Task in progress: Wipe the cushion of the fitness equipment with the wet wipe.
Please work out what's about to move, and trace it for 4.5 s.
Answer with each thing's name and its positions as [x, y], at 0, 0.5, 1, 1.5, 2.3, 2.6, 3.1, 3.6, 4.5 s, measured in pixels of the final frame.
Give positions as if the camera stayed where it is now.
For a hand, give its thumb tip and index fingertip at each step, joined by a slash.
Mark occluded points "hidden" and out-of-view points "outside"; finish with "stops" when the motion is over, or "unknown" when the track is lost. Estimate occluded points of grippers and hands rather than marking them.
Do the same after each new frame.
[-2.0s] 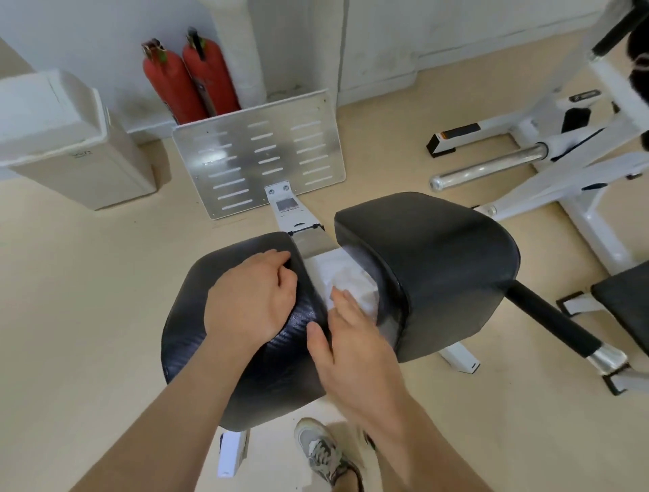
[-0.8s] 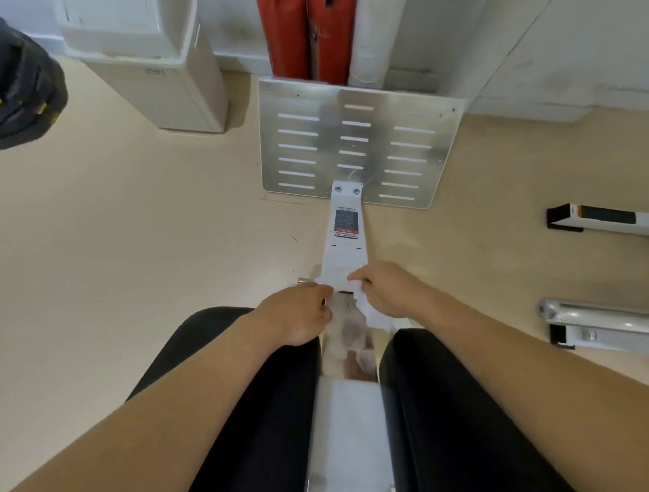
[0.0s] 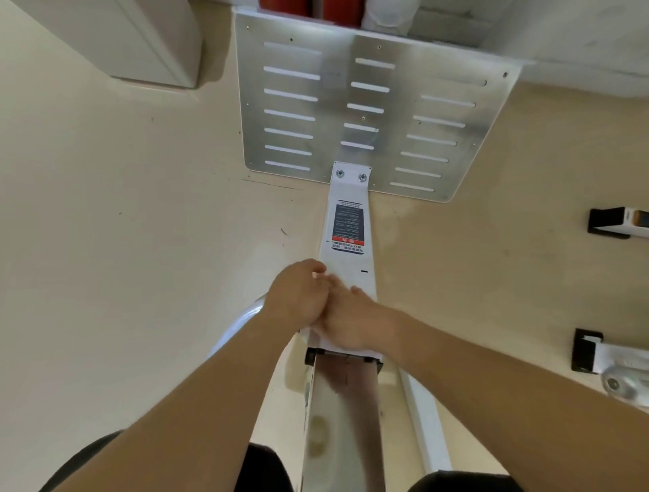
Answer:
white wet wipe: [330, 340] [335, 316] [330, 335] [342, 326] [355, 291] [350, 248] [349, 315] [358, 398] [370, 387]
left hand: [316, 278]/[322, 264] [311, 288]/[324, 280] [306, 309]/[321, 300] [313, 310]/[325, 311] [352, 293]/[329, 271] [349, 255]/[323, 237] [340, 333]/[358, 297] [317, 381]/[322, 366] [338, 382]/[339, 365]
right hand: [308, 314]/[308, 286] [333, 328]/[334, 287] [334, 363]/[325, 315] [353, 308]/[338, 296] [366, 301]/[364, 306] [354, 259]/[370, 248] [352, 347]/[353, 294] [365, 373]/[372, 376] [381, 377]/[361, 375]

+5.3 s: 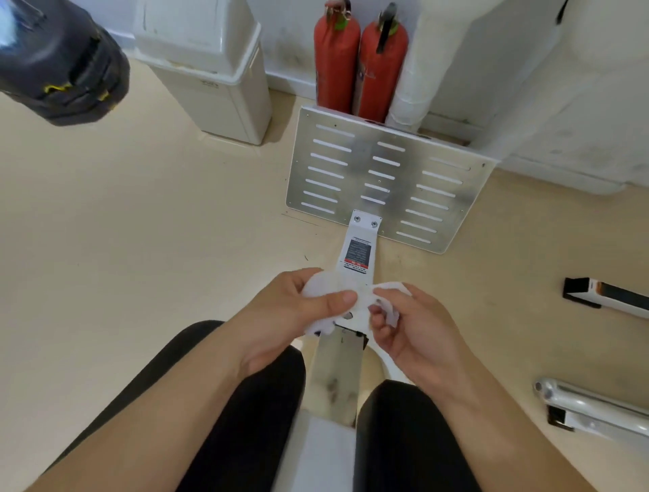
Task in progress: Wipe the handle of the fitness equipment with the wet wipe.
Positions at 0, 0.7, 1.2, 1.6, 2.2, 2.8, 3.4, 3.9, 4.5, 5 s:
white wet wipe: [350, 296] outside outside outside outside outside outside outside outside outside
left hand: [353, 292]/[355, 297] outside outside outside outside outside outside outside outside [34, 487]/outside
right hand: [370, 296]/[369, 289] outside outside outside outside outside outside outside outside outside

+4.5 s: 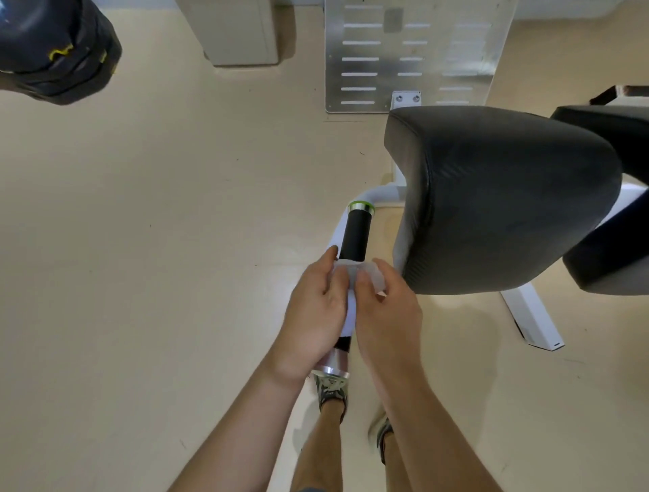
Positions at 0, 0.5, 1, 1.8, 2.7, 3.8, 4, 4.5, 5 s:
white wet wipe: [352, 284] [358, 242] [370, 213] [374, 218] [352, 242] [330, 384] [329, 372] [349, 365] [328, 387]
left hand: [343, 265]/[341, 250] [349, 230]/[348, 236] [362, 209]/[338, 195] [366, 201]/[367, 206] [330, 239]/[349, 232] [333, 385]/[326, 415] [335, 380]/[312, 378] [331, 375]/[349, 355] [336, 388]/[342, 364]
right hand: [362, 269]/[356, 270] [356, 264]/[349, 268] [339, 263]/[357, 215] [344, 261]/[349, 211] [356, 257]/[348, 218] [345, 401]/[340, 404] [344, 390]/[339, 397] [358, 382]/[346, 369] [359, 389]/[345, 360]

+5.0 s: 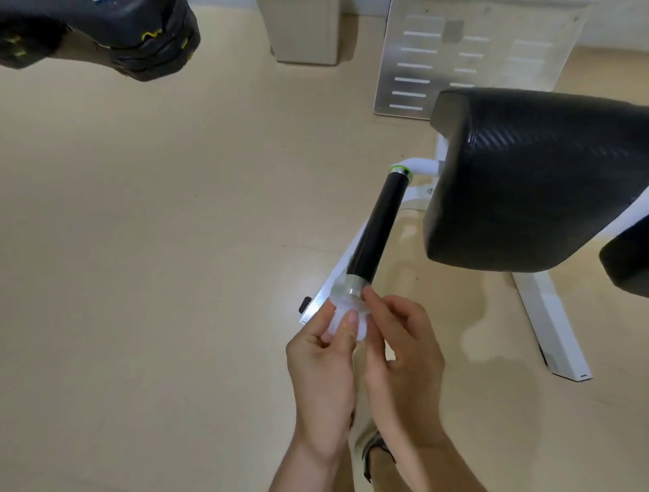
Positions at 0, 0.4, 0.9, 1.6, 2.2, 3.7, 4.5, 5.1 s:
white wet wipe: [348, 309] [363, 274] [469, 340] outside outside outside outside outside
left hand: [356, 312]/[365, 288] [336, 302]/[374, 303] [456, 326]/[491, 318] outside outside outside outside outside
right hand: [376, 319]/[368, 289] [362, 314]/[357, 298] [479, 348]/[471, 311] outside outside outside outside outside

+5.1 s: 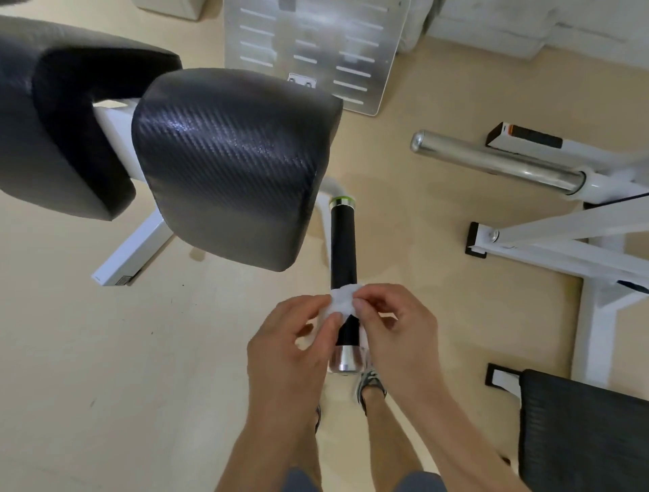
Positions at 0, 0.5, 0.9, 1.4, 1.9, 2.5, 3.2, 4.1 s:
white wet wipe: [344, 301] [351, 275] [354, 241] [360, 220] [336, 184] [326, 172] [328, 201] [349, 237]
left hand: [334, 312]/[329, 295] [327, 257]/[324, 252] [359, 243]/[340, 216] [358, 276]/[345, 234] [350, 273]/[356, 209] [353, 245]/[347, 202] [366, 266]/[350, 203] [336, 248]/[355, 219]
right hand: [358, 300]/[353, 298] [352, 267]/[355, 260] [355, 223]/[355, 228] [395, 209]/[392, 200] [341, 181]/[329, 178] [318, 178]/[322, 193] [317, 175]/[314, 188] [348, 231]/[334, 263]

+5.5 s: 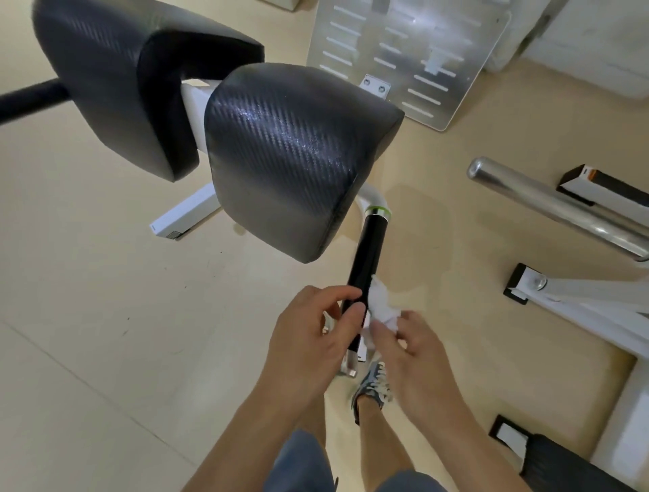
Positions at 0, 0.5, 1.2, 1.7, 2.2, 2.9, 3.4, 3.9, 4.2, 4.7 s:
white wet wipe: [381, 307] [399, 278] [421, 279] [368, 295] [371, 271] [364, 296] [346, 342] [342, 321] [356, 296] [374, 273]
left hand: [360, 301]/[367, 288] [318, 293]/[335, 293] [384, 292]/[393, 274] [317, 301]/[314, 262] [376, 283]/[365, 272] [354, 304]/[353, 273] [314, 352]/[318, 334] [344, 347]/[352, 353] [348, 313]/[363, 300] [367, 264]/[377, 258]
right hand: [376, 316]/[374, 342] [444, 274]/[438, 270] [459, 247]/[429, 229] [424, 308]/[418, 298] [380, 285]/[360, 284] [369, 314]/[381, 296] [371, 341]/[368, 353] [351, 340]/[337, 363] [356, 306]/[356, 278] [376, 250]/[380, 237]

